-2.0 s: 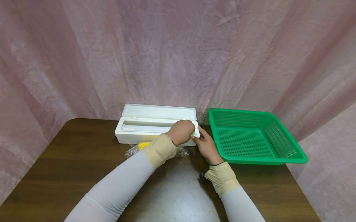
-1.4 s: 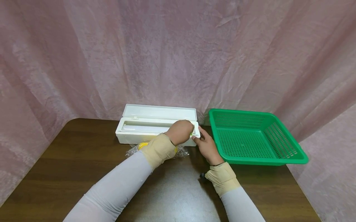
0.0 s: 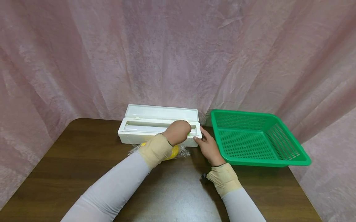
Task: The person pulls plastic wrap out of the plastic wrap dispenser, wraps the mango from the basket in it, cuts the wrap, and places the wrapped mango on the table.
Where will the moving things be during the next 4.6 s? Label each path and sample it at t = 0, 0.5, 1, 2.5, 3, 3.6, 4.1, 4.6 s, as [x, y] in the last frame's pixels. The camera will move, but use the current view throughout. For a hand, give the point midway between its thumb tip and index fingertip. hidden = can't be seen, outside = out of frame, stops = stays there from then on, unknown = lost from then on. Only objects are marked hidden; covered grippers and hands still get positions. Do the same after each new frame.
small green sliding cutter: [190, 134] [188, 134] [187, 134] [184, 134] [180, 134] [178, 134] stops
left hand: [184, 133] [183, 133] [182, 133] [180, 132] [177, 132] [175, 132] stops

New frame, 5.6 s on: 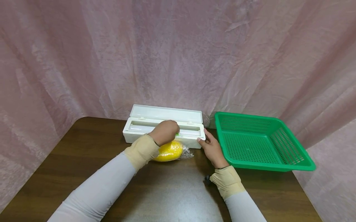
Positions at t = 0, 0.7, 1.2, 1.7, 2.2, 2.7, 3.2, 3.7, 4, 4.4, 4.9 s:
small green sliding cutter: [177, 134] [176, 133] [175, 134] [171, 133] [168, 133] [167, 133] [165, 133] [163, 133] [162, 132] stops
left hand: [170, 133] [170, 133] [170, 133] [165, 133] [163, 133] [161, 130] [159, 129] [157, 129] [156, 128] stops

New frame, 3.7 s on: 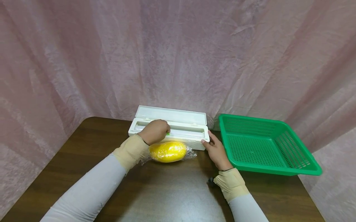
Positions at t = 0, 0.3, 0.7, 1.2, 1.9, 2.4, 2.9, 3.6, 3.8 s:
small green sliding cutter: [168, 134] [166, 133] [165, 133] [164, 133] [162, 133] [159, 132] [155, 133] [151, 132] [151, 132]
left hand: [162, 130] [161, 129] [160, 129] [159, 129] [156, 129] [154, 130] [150, 129] [146, 128] [145, 128]

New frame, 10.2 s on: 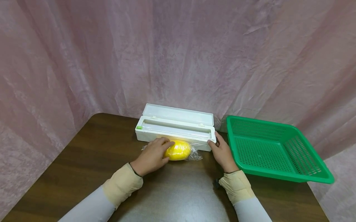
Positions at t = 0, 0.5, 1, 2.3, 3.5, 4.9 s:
right hand: [210, 135] [212, 132] [183, 143] [182, 150] [181, 150] [182, 143]

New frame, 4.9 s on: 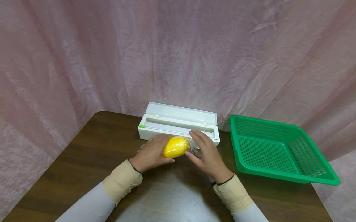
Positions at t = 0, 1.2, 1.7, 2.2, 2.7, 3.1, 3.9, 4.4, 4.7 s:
yellow mango in plastic wrap: [176, 147] [174, 138] [179, 142] [182, 146] [183, 148] [184, 149] [184, 151] stops
left hand: [173, 149] [172, 141] [175, 145] [179, 150] [182, 152] [183, 153] [182, 154] stops
right hand: [186, 143] [176, 150] [176, 148] [177, 149] [180, 148] stops

